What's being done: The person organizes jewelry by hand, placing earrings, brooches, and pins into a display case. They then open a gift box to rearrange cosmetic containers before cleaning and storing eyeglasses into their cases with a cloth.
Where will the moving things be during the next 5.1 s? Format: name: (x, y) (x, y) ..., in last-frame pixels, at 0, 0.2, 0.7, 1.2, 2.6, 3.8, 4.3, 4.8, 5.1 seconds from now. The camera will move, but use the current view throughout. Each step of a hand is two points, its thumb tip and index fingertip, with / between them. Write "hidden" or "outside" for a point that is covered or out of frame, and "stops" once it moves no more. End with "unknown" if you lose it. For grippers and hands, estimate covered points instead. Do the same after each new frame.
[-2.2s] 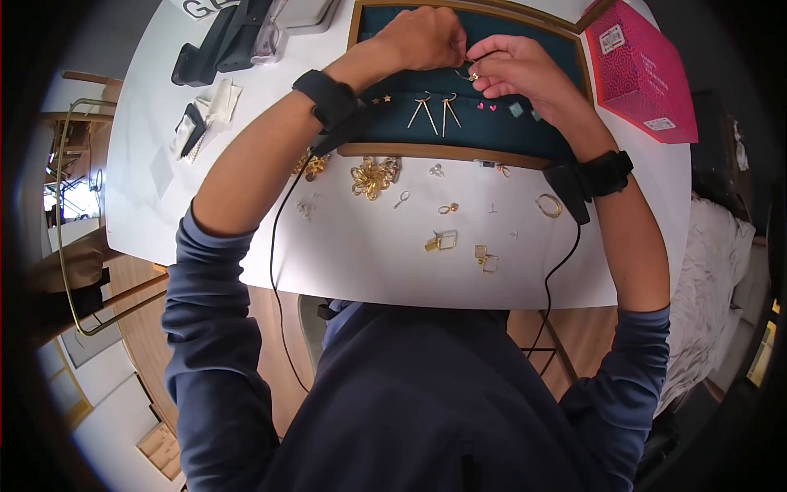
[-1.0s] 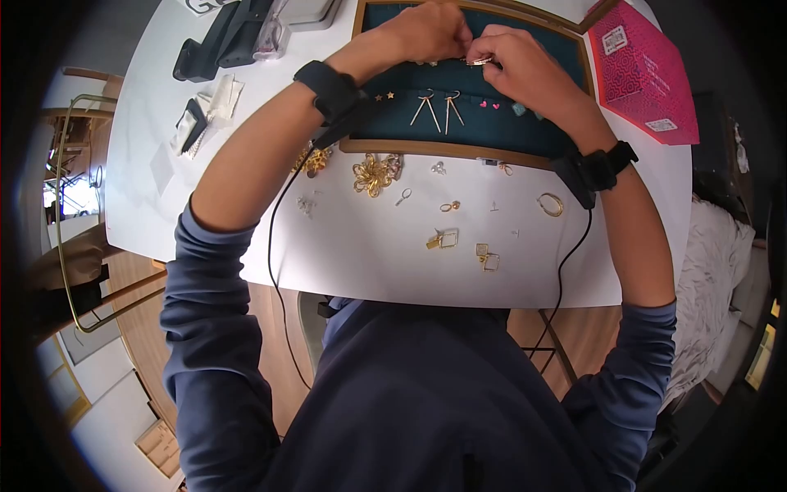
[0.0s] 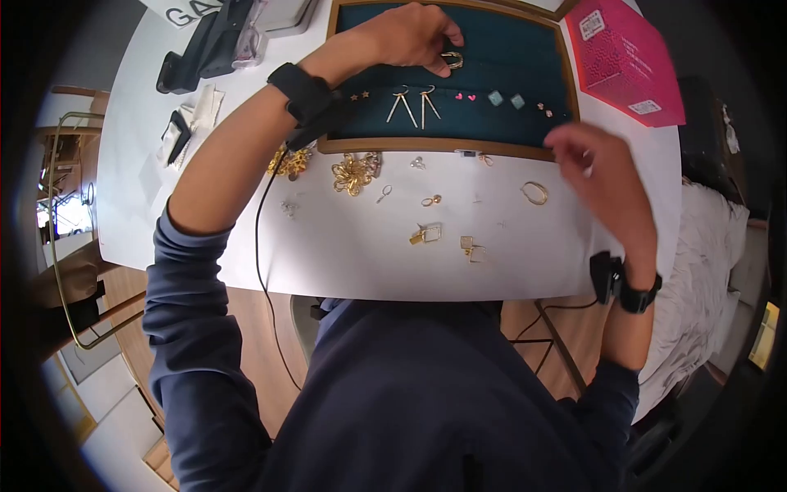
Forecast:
gold hoop earring: (534, 193) (534, 193) (553, 107) (476, 53) (488, 29) (470, 58) (471, 58) (472, 65) (473, 65)
left hand: (442, 65)/(453, 47) (442, 66)/(454, 50) (438, 34)/(447, 32) (442, 38)/(446, 46) (464, 29)/(474, 28) (440, 62)/(451, 43) (440, 65)/(450, 46) (438, 70)/(455, 43) (432, 64)/(453, 42)
right hand: (564, 159)/(555, 138) (555, 204)/(548, 174) (550, 119)/(550, 99) (487, 48)/(477, 40) (509, 27)/(494, 23) (482, 49)/(473, 45) (477, 50)/(469, 48) (484, 55)/(477, 54) (491, 46)/(478, 47)

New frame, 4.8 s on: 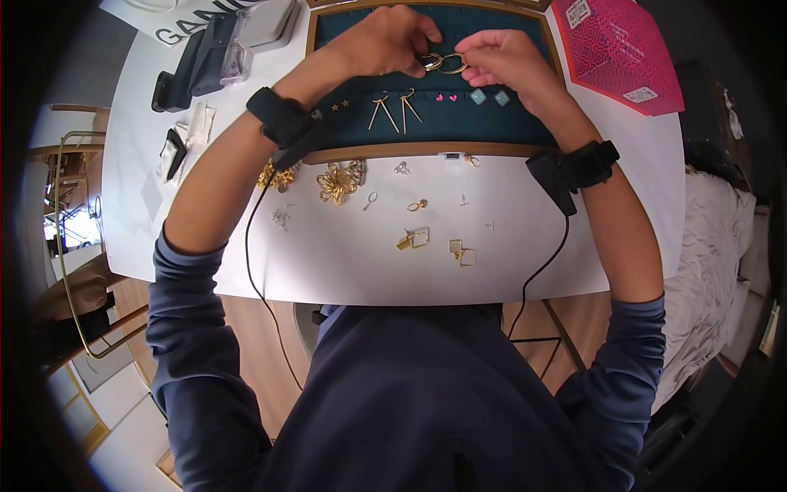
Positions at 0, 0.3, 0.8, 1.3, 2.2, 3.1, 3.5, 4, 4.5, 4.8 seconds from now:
left hand: (418, 72)/(433, 44) (411, 67)/(431, 42) (424, 66)/(436, 42) (424, 73)/(433, 49) (415, 59)/(424, 50) (321, 4)/outside (247, 165)/(228, 122) (386, 261)/(380, 242) (393, 239)/(393, 227) (375, 212)/(375, 205)
right hand: (463, 53)/(458, 52) (470, 43)/(459, 45) (468, 52)/(461, 47) (462, 53)/(451, 47) (465, 63)/(452, 50) (519, 45)/(488, 22) (565, 128)/(555, 95) (505, 244)/(506, 228) (503, 251)/(500, 239) (532, 236)/(532, 219)

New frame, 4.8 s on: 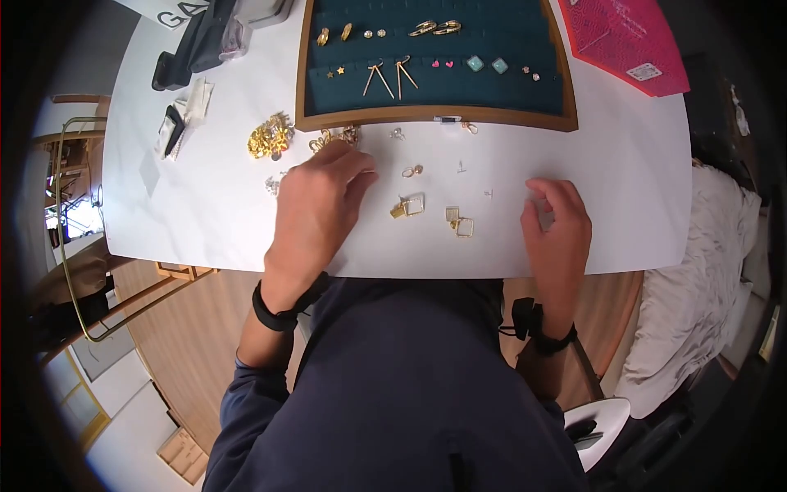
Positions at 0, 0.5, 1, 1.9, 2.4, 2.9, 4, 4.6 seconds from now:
small silver bar stud earring: (461, 166) (461, 166) (461, 166) (461, 166) (465, 184) (470, 204) (482, 27) (469, 29)
left hand: (367, 175)/(366, 169) (377, 175)/(359, 103) (362, 123)/(297, 73) (400, 174)/(401, 164) (447, 167)/(460, 156) (445, 206)/(456, 194) outside (447, 3)/outside
right hand: (533, 206)/(533, 188) (528, 208)/(526, 189) (530, 207)/(527, 189) (507, 203)/(509, 186) (522, 196)/(524, 177) (476, 211)/(477, 200) (485, 19)/(488, 20) (472, 27)/(472, 23)

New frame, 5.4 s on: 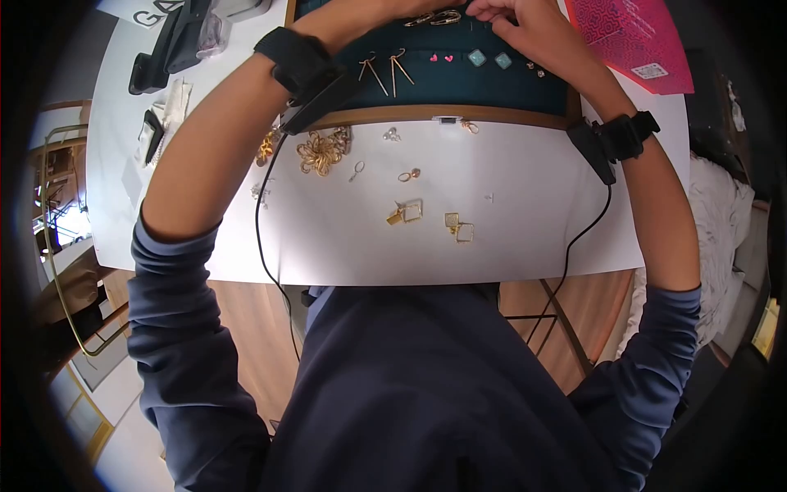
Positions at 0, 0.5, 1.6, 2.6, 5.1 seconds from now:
left hand: outside/(450, 1) (450, 8)/(457, 11) outside (470, 8)/(465, 9) (478, 5)/(473, 7)
right hand: (499, 17)/(481, 13) (508, 21)/(493, 15) (497, 195)/(498, 191) (490, 15)/(494, 24) (489, 15)/(498, 22)

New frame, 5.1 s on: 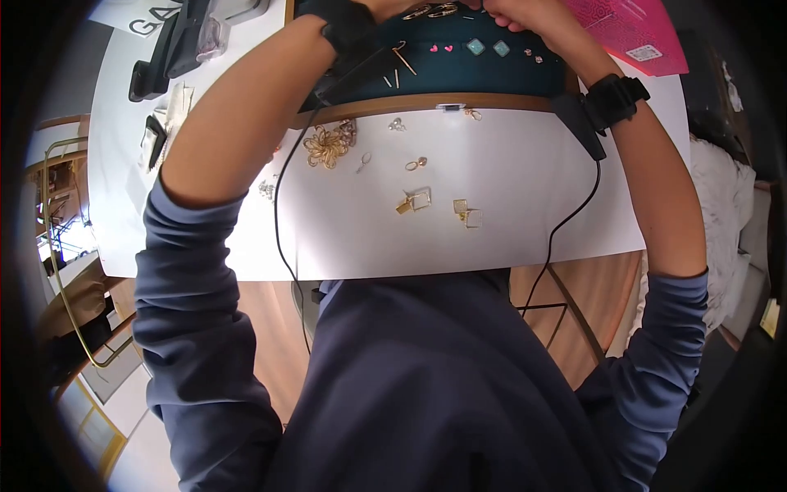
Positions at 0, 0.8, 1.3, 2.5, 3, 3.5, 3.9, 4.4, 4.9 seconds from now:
right hand: (484, 6)/(494, 12) (501, 6)/(489, 9) (522, 29)/(493, 12) unknown

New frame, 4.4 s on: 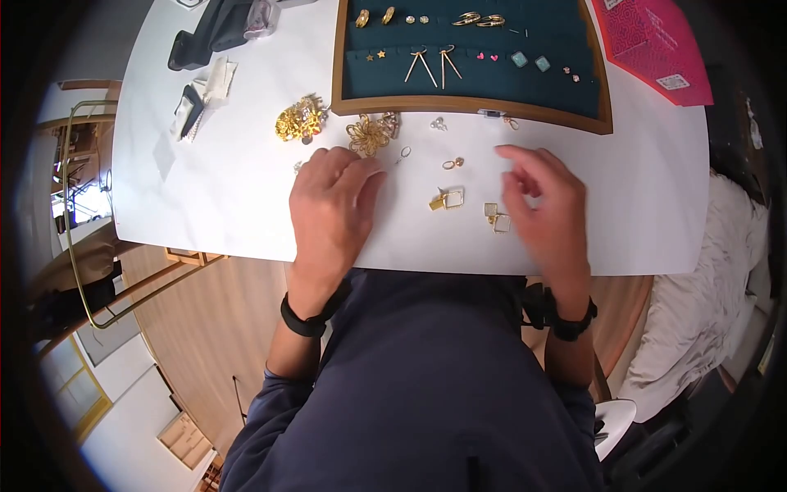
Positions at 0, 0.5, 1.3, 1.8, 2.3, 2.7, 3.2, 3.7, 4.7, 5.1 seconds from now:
gold double-square earring: (497, 218) (497, 218) (497, 218) (497, 218) (497, 218) (497, 218) (502, 222) (538, 182) (583, 33) (563, 8)
rose-gold loop drop earring: (512, 123) (512, 123) (513, 124) (517, 177) (532, 180) (544, 183) (556, 186) stops
rose-gold loop drop earring: (454, 162) (454, 162) (454, 162) (454, 162) (468, 164) (520, 172) stops
left hand: (373, 175)/(372, 167) (432, 206)/(430, 191) (436, 210)/(431, 199) (439, 212)/(429, 195) (403, 191)/(400, 181) (438, 199)/(440, 185) (490, 219)/(506, 207) (527, 190)/(534, 173) outside outside
right hand: (517, 177)/(507, 145) (536, 198)/(531, 182) (532, 166)/(523, 136) (516, 188)/(516, 167) (482, 171)/(484, 164) (553, 179)/(553, 167) (570, 217)/(574, 196) (559, 187)/(552, 170) (584, 20)/(581, 19) outside

